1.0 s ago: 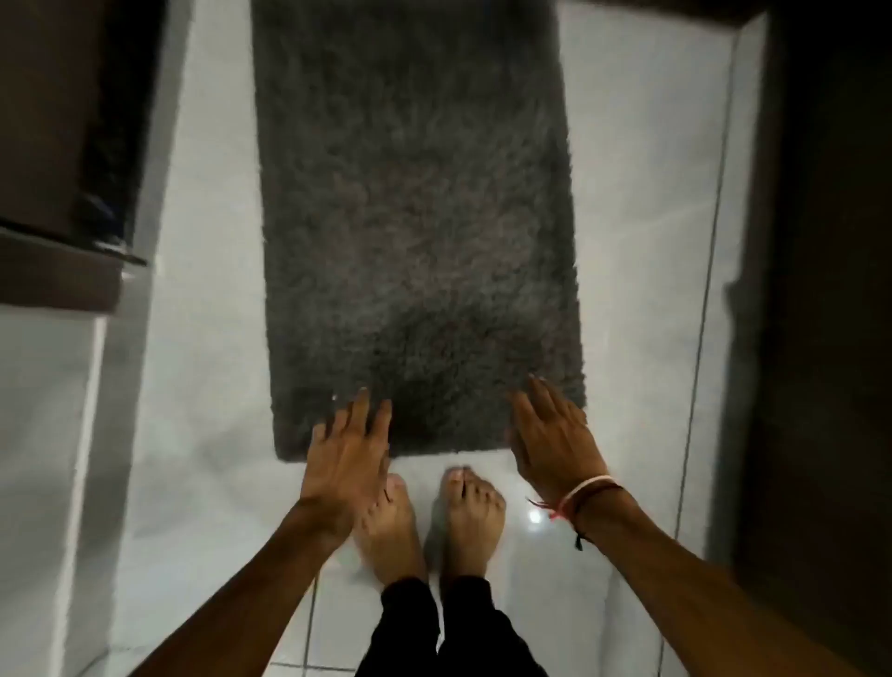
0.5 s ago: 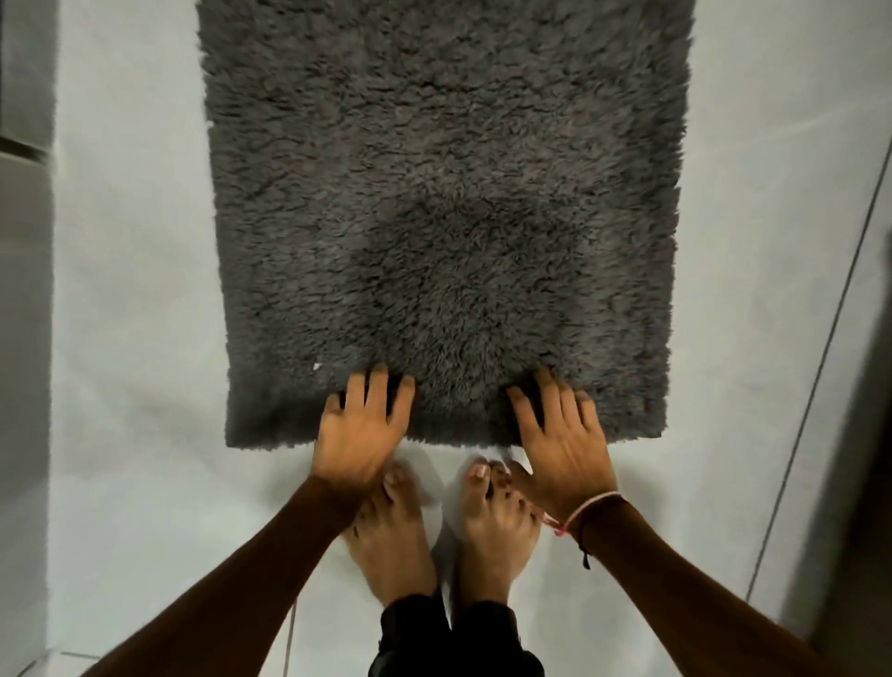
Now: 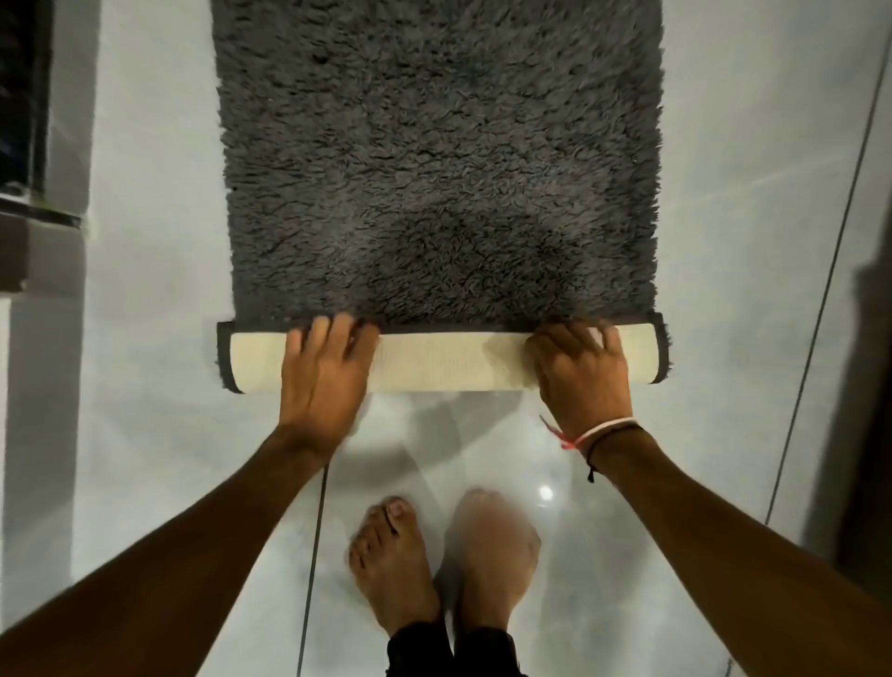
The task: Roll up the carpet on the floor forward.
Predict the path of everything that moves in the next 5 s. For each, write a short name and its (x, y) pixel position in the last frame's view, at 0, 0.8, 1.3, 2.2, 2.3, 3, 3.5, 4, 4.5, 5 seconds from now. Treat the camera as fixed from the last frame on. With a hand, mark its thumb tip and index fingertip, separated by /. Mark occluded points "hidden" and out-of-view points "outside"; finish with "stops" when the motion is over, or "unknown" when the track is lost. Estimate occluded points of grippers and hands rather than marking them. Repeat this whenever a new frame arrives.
gray shaggy carpet with cream backing: (442, 188) (430, 180) (428, 213) (426, 286) (427, 282) (437, 342) (447, 328) (439, 410) (446, 343) (440, 475)
left hand: (357, 362)/(361, 335) (374, 401)/(356, 357) (354, 417)/(362, 362) (339, 456)/(368, 381) (330, 431)/(360, 338) (342, 448)/(381, 381) (360, 406)/(398, 311) (337, 461)/(386, 396) (347, 394)/(385, 310) (344, 480)/(407, 404)
right hand: (545, 355)/(542, 346) (523, 385)/(523, 341) (514, 418)/(499, 366) (495, 447)/(472, 384) (505, 423)/(478, 355) (505, 454)/(492, 388) (496, 430)/(516, 334) (507, 460)/(497, 387) (507, 407)/(519, 310) (482, 537)/(514, 438)

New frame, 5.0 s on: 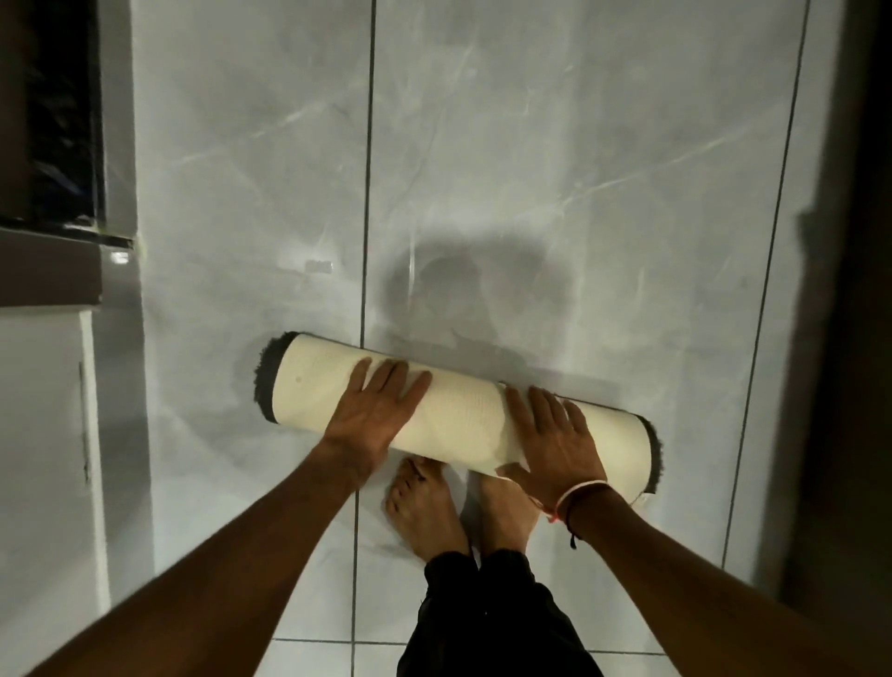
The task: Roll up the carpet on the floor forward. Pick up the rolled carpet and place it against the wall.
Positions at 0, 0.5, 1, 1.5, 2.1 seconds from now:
gray shaggy carpet with cream backing: (457, 417) (437, 404) hidden hidden hidden
right hand: (497, 468)/(515, 385) (519, 460)/(536, 378) unknown

